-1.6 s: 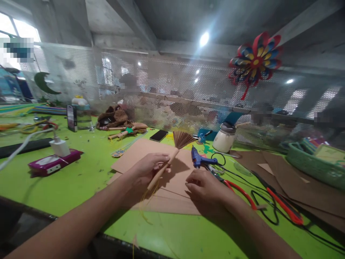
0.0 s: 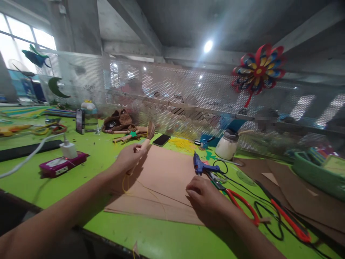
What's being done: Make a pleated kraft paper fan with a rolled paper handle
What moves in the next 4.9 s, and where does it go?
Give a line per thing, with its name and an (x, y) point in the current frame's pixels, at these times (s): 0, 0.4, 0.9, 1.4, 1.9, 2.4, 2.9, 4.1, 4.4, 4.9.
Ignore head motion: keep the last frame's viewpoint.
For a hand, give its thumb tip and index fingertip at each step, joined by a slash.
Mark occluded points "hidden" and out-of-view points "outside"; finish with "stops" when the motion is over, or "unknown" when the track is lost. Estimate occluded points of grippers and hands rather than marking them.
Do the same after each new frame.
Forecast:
pleated kraft paper fan with rolled handle and yellow string: (143, 147) (150, 148) (148, 145) (175, 150) (179, 151) (180, 155) (175, 159) (192, 152) (197, 152) (199, 151)
left hand: (148, 151)/(146, 151) (150, 154)/(148, 155) (149, 159)/(144, 155) (183, 151)/(183, 157) (185, 149)/(186, 151) (181, 152)/(185, 154) (178, 150)/(180, 150) (190, 155)/(196, 166) (193, 165)/(194, 172) (191, 169)/(189, 178)
right hand: (190, 190)/(189, 198) (190, 190)/(188, 197) (190, 191)/(191, 199) (179, 189)/(176, 169) (182, 178)/(179, 182) (179, 182)/(175, 189) (177, 188)/(175, 207) (182, 181)/(180, 184) (189, 175)/(187, 180) (190, 173)/(191, 181)

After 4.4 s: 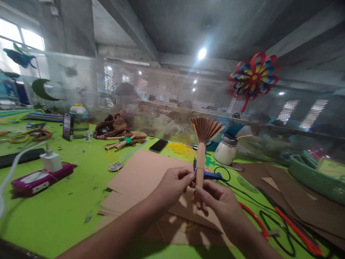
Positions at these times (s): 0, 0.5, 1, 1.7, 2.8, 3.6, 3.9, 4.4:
pleated kraft paper fan with rolled handle and yellow string: (201, 160) (203, 160) (197, 163) (183, 174) (178, 181) (176, 187) (175, 195) (166, 193)
left hand: (197, 176)/(199, 184) (194, 180)/(193, 191) (184, 170)/(188, 170) (176, 156)/(176, 162) (156, 138)/(156, 142) (165, 148)/(168, 149) (175, 151)/(173, 155) (177, 155)/(174, 159)
right hand: (194, 188)/(191, 194) (195, 186)/(195, 195) (189, 192)/(191, 203) (180, 210)/(186, 218) (175, 216)/(182, 225) (172, 227)/(172, 235) (167, 246)/(161, 244) (203, 175)/(199, 179)

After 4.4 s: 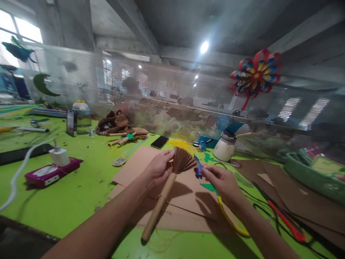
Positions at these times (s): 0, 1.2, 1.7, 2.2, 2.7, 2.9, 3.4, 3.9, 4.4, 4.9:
pleated kraft paper fan with rolled handle and yellow string: (168, 186) (172, 194) (172, 194) (169, 195) (169, 197) (170, 196) (170, 200) stops
blue hot glue gun: (200, 169) (223, 152) (214, 164) (213, 167) (211, 168) stops
left hand: (178, 152)/(176, 155) (187, 163)/(182, 167) (188, 166)/(183, 168) (188, 165)/(183, 169) (188, 164)/(184, 170) (189, 168)/(184, 170) (188, 172)/(184, 171) stops
right hand: (202, 170)/(199, 174) (219, 158)/(217, 155) (217, 172)/(207, 175) (216, 173)/(210, 179) (213, 175)/(210, 186) (211, 175)/(208, 186) (210, 176)/(207, 186) (212, 175)/(207, 184) (212, 174)/(209, 184) (212, 177)/(210, 187)

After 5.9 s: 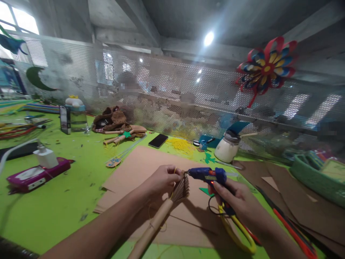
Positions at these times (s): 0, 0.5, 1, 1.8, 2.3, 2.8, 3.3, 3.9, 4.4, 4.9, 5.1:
left hand: (184, 180)/(182, 178) (181, 182)/(181, 179) (183, 183)/(182, 180) (182, 183)/(180, 180) (182, 184)/(181, 180) (181, 185)/(179, 180) (180, 185)/(181, 180) (185, 174)/(182, 178) stops

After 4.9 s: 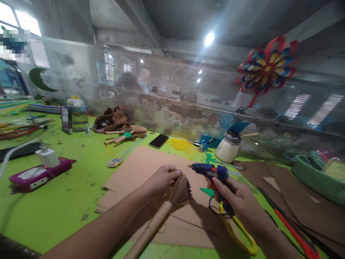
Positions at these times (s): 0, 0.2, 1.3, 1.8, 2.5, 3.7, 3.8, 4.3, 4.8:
pleated kraft paper fan with rolled handle and yellow string: (162, 211) (163, 211) (164, 212) (163, 209) (161, 201) (161, 181) (163, 181) (164, 178) (173, 172)
blue hot glue gun: (214, 172) (214, 173) (215, 173) (217, 169) (209, 166) (200, 169) stops
left hand: (186, 172)/(181, 177) (186, 172)/(181, 178) (188, 178)/(183, 178) (183, 171)/(179, 173) (178, 177)/(176, 167) (162, 153)/(163, 150) (163, 153)/(164, 149) (166, 152)/(167, 150) (178, 157)/(178, 160)
right hand: (212, 179)/(210, 190) (212, 180)/(209, 189) (213, 178)/(210, 187) (213, 175)/(210, 181) (206, 168)/(207, 164) unknown

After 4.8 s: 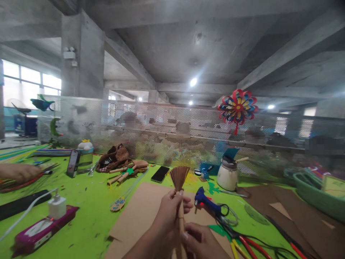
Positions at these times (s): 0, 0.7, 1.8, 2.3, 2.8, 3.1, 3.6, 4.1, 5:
pleated kraft paper fan with rolled handle and yellow string: (181, 207) (173, 205) (169, 199) (162, 201) (154, 204) (150, 205) (150, 201) (152, 200) (153, 200)
left hand: (184, 190)/(184, 193) (172, 186)/(175, 186) (175, 187)/(172, 193) (169, 186)/(170, 188) unknown
right hand: (179, 235)/(175, 242) (177, 243)/(175, 255) unknown

